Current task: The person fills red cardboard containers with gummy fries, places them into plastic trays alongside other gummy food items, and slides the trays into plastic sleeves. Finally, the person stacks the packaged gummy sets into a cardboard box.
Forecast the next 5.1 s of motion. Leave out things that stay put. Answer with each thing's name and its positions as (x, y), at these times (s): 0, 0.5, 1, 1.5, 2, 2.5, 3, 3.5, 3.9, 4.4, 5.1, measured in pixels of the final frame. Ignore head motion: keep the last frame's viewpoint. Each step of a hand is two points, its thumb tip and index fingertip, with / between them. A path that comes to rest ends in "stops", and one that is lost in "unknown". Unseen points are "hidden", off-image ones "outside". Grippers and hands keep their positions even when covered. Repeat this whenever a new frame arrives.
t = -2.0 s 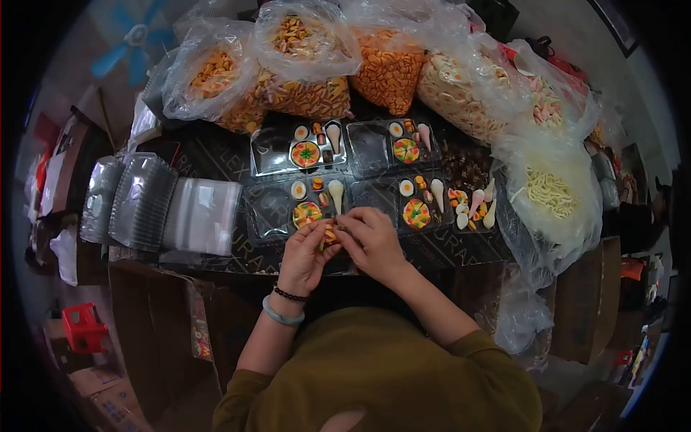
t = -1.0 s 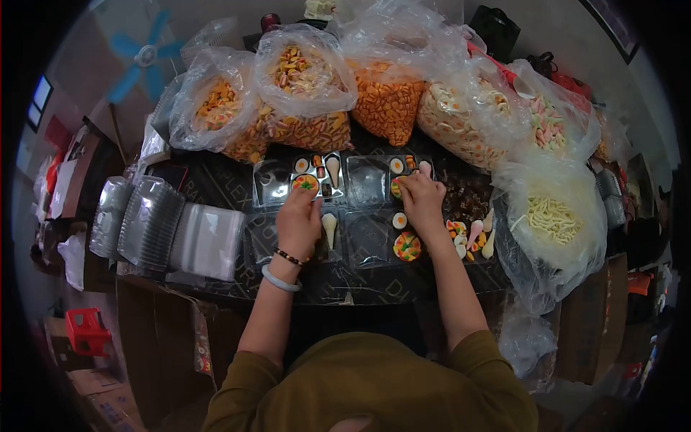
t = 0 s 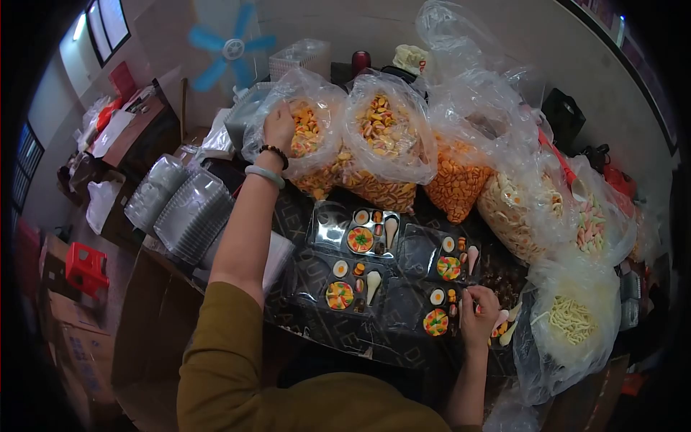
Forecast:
left hand: (285, 96)/(292, 110) (340, 121)/(337, 106) (377, 128)/(381, 123) (364, 226)/(366, 207) (385, 285)/(385, 257) (442, 298)/(440, 270) (379, 274)/(362, 247) (273, 223)/(262, 204) (353, 315)/(359, 303) (388, 321)/(395, 310) (401, 318)/(408, 307)
right hand: (467, 294)/(468, 295) (460, 289)/(462, 288) (457, 304)/(460, 302) (411, 320)/(429, 295) (473, 349)/(484, 341) (513, 328)/(518, 324) (437, 325)/(456, 301) (434, 298)/(444, 282) (583, 245)/(582, 241) (569, 195)/(572, 192) (568, 177)/(566, 165)

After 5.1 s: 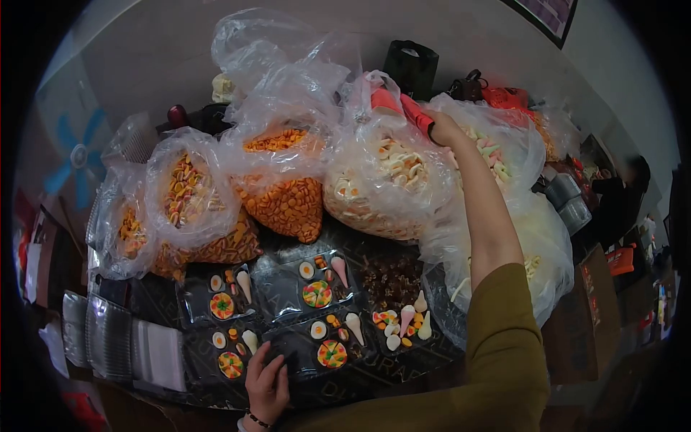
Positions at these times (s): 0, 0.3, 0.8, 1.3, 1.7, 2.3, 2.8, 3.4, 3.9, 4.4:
red cardboard fry container: hidden hidden hidden hidden hidden hidden (465, 237) (369, 344) (337, 344) (350, 343)
long stack of nested red fry containers: (417, 116) (427, 117) (421, 112) (435, 114) (439, 136) (446, 147) stops
left hand: (283, 370)/(282, 359) (282, 363)/(282, 352) (278, 360)/(278, 348) (282, 365)/(281, 354) (295, 375)/(295, 363) (314, 400)/(314, 390) (372, 384)/(371, 352) (360, 360)/(357, 332) (342, 363)/(324, 325) (350, 360)/(341, 325)
right hand: (427, 125)/(420, 114) (434, 118)/(435, 109) (433, 125)/(431, 107) (452, 136)/(451, 111) (468, 156)/(479, 138) (471, 183)/(470, 186) (471, 252)/(469, 247) (384, 334)/(397, 341) (379, 316)/(383, 306) (376, 328)/(380, 331)

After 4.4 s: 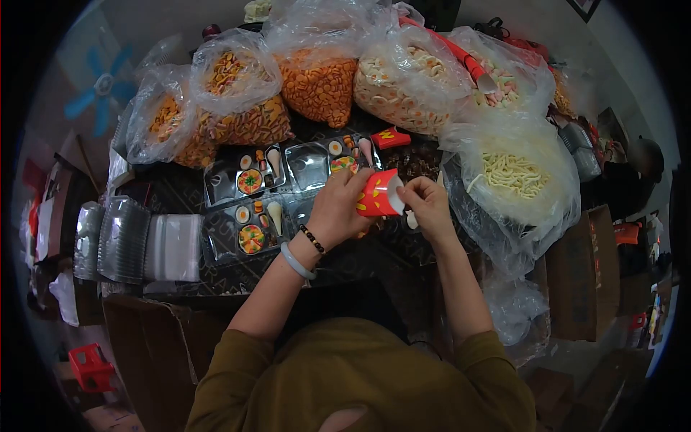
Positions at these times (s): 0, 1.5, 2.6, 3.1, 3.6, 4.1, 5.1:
red cardboard fry container: (378, 194) (489, 218) (479, 187) (481, 189) (469, 176) (433, 195) (292, 219)
bunch of pale gummy fries: hidden (525, 167) (490, 182) (491, 187) (484, 183) (445, 200) (315, 205)
left hand: (375, 216)/(371, 172) (483, 226)/(487, 207) (486, 177)/(478, 173) (490, 171)/(482, 172) (483, 167)/(467, 162) (445, 185)/(432, 179) (306, 213)/(293, 203)
right hand: (401, 186)/(404, 191) (523, 171)/(527, 170) (483, 186)/(483, 186) (488, 185)/(490, 180) (485, 200)/(487, 185) (440, 198)/(439, 190) (313, 220)/(318, 194)

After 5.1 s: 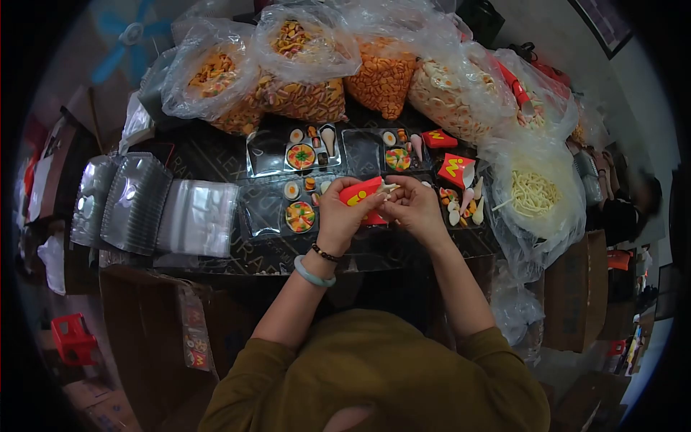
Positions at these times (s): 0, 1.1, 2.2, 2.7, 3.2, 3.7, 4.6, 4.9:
red cardboard fry container: (364, 200) (379, 151) (364, 147) stops
red cardboard fry container: (456, 171) (456, 171) (461, 184) (499, 204) (507, 202) (510, 190) stops
bunch of pale gummy fries: (387, 190) (375, 139) (363, 133) stops
bunch of pale gummy fries: hidden hidden hidden (557, 188) (558, 185) (539, 183) (535, 189) (541, 187)
left hand: (381, 196)/(363, 185) (379, 170)/(372, 144) (482, 193)/(478, 180) (513, 205)/(506, 195) (514, 199)/(507, 190) (518, 187)/(512, 179) (520, 178)/(507, 176) (516, 178)/(507, 175)
right hand: (381, 204)/(385, 179) (413, 142)/(414, 136) (498, 198)/(498, 191) (548, 190)/(550, 189) (550, 185)/(551, 182) (523, 187)/(524, 184) (515, 188)/(512, 180) (516, 193)/(526, 166)

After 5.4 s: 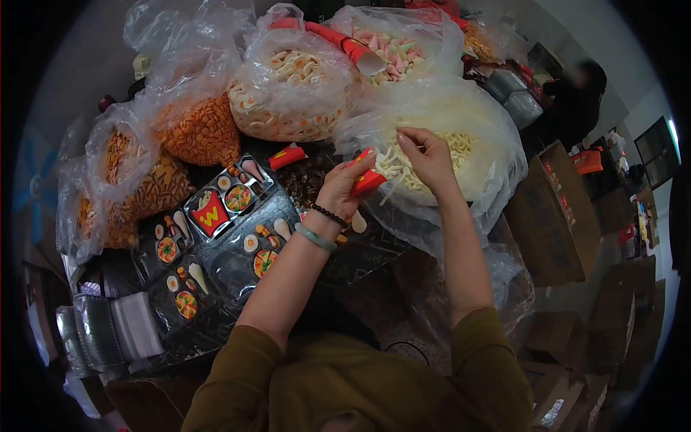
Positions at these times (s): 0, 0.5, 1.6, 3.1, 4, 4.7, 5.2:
red cardboard fry container: (366, 173) (353, 183) (127, 260) (148, 261) stops
red cardboard fry container: (287, 157) (287, 157) (287, 157) (311, 209) (393, 180) (369, 180) (354, 181)
bunch of pale gummy fries: (380, 167) (369, 184) (123, 247) (143, 245) stops
bunch of pale gummy fries: hidden hidden hidden hidden (442, 134) (392, 177) (373, 177)
left hand: (371, 156)/(369, 160) (364, 170)/(348, 166) (139, 275)/(111, 267) (301, 210)/(300, 197) (387, 175)/(384, 170) (382, 166)/(366, 165) (363, 169)/(346, 168)
right hand: (397, 139)/(389, 136) (370, 181)/(368, 168) (134, 257)/(132, 256) (413, 177)/(413, 152) (437, 136)/(443, 136) (400, 175)/(398, 167) (400, 162)/(399, 161)

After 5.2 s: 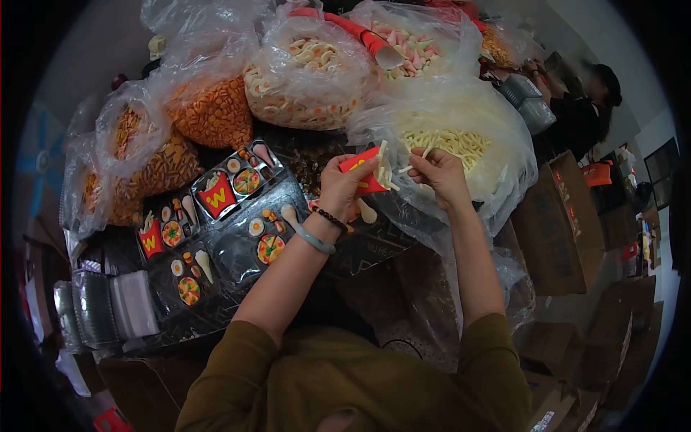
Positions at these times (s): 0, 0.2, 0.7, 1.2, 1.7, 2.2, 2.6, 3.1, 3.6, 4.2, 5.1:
red cardboard fry container: (365, 172) (362, 179) (311, 204) (248, 262) (224, 269) (237, 259) stops
long stack of nested red fry containers: (368, 39) (368, 39) (368, 39) (368, 39) (368, 39) (368, 39) (368, 39) (363, 37) (368, 39) (342, 22) (349, 26)
bunch of pale gummy fries: (384, 168) (382, 169) (327, 206) (289, 221) (256, 234) (230, 245) stops
left hand: (376, 159)/(358, 157) (370, 166)/(354, 163) (307, 189)/(301, 187) (248, 259)/(232, 253) (226, 289)/(195, 272) (212, 295)/(190, 278) (265, 280)/(239, 245) (270, 281)/(255, 253) (287, 279)/(278, 251) (291, 275)/(284, 251) (294, 269)/(289, 244)
right hand: (413, 156)/(412, 154) (382, 177)/(381, 172) (326, 189)/(324, 170) (255, 266)/(255, 260) (219, 266)/(223, 265) (228, 254)/(228, 242) (262, 162)/(263, 153) (395, 62)/(397, 66) (391, 58)/(402, 60) (357, 39)/(371, 29) (407, 75)/(412, 78)

